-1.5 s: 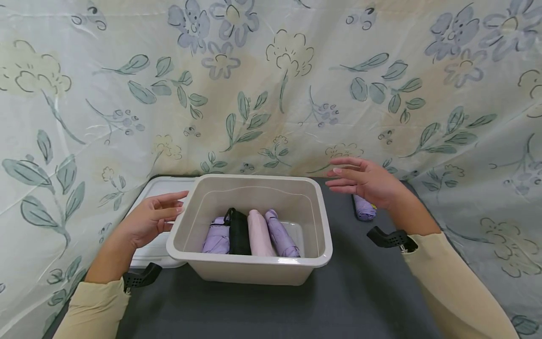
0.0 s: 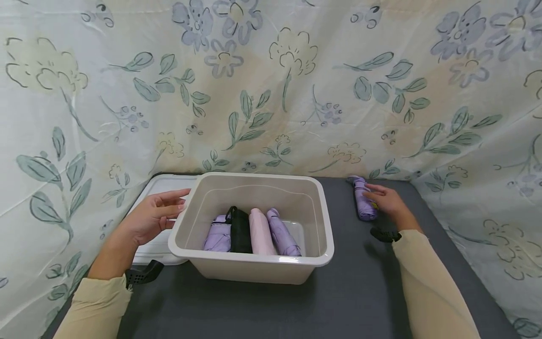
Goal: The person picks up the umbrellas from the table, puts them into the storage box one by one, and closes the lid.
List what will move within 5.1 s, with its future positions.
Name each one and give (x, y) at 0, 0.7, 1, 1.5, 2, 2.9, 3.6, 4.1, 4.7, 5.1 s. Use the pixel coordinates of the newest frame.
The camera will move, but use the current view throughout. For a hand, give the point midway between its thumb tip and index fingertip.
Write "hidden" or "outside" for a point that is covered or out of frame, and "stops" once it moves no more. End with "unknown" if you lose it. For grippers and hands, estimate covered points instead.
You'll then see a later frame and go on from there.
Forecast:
right hand: (366, 189) (364, 191) (363, 191) (364, 191) (363, 191) (362, 192) (360, 190) (358, 192) (357, 192) (353, 191)

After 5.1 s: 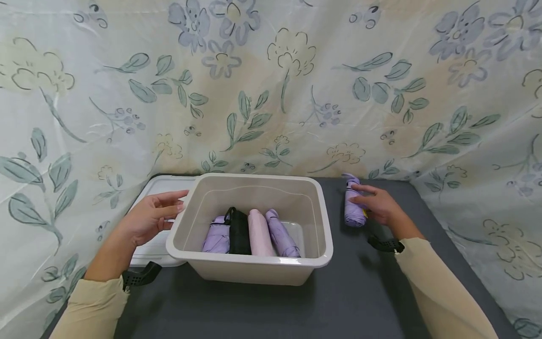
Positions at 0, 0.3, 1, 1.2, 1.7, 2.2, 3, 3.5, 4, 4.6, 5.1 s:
lavender folded umbrella with yellow tag: (354, 202) (353, 203) (347, 201) (346, 199) (328, 195) (310, 199) (290, 214) (286, 222) (288, 227) (294, 235) (295, 239)
right hand: (353, 192) (353, 191) (348, 186) (346, 183) (327, 177) (303, 182) (281, 200) (277, 209) (278, 214) (287, 218) (293, 211)

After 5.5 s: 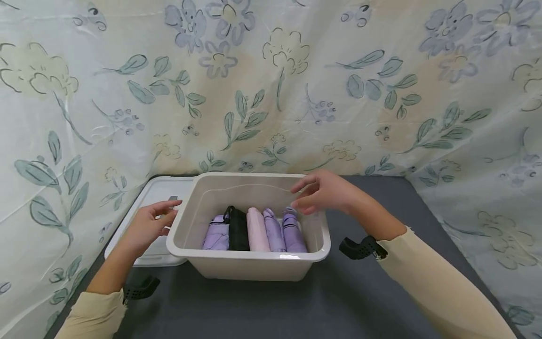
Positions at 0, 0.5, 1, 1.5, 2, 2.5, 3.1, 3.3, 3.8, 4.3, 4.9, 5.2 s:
white box lid with gray handle: (164, 218) (164, 218) (164, 218) (164, 218) (164, 218) (162, 213) (151, 205) (148, 202) (146, 199) (146, 194) (147, 189) (147, 184)
left hand: (180, 206) (175, 217) (172, 208) (172, 206) (170, 207) (170, 207) (158, 200) (155, 199) (153, 195) (152, 190) (153, 184) (154, 181)
right hand: (294, 200) (302, 199) (307, 205) (315, 230) (311, 258) stops

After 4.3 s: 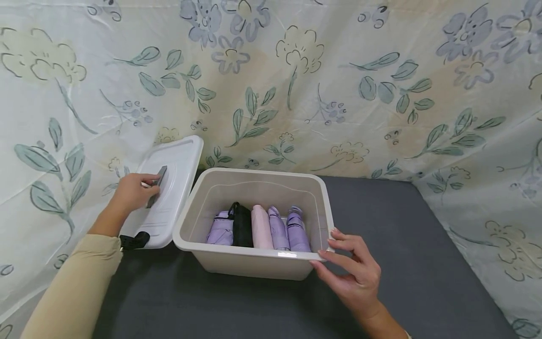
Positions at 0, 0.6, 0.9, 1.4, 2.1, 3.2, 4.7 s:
white box lid with gray handle: (158, 188) (158, 184) (159, 181) (164, 180) (184, 176) (225, 180) (257, 201)
left hand: (159, 183) (161, 178) (161, 175) (164, 172) (185, 166) (230, 174) (267, 200)
right hand: (319, 260) (320, 260) (319, 259) (319, 261) (318, 259) (322, 262) (339, 258)

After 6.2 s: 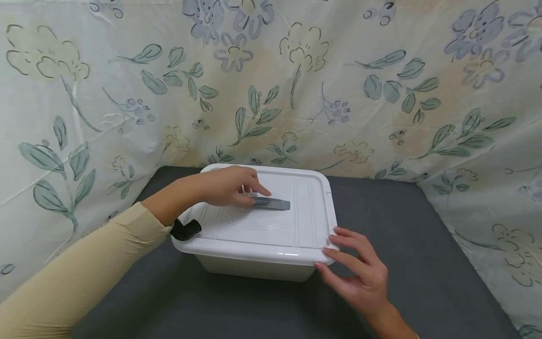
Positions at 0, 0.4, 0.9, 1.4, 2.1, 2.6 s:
left hand: (262, 201) (222, 184) unknown

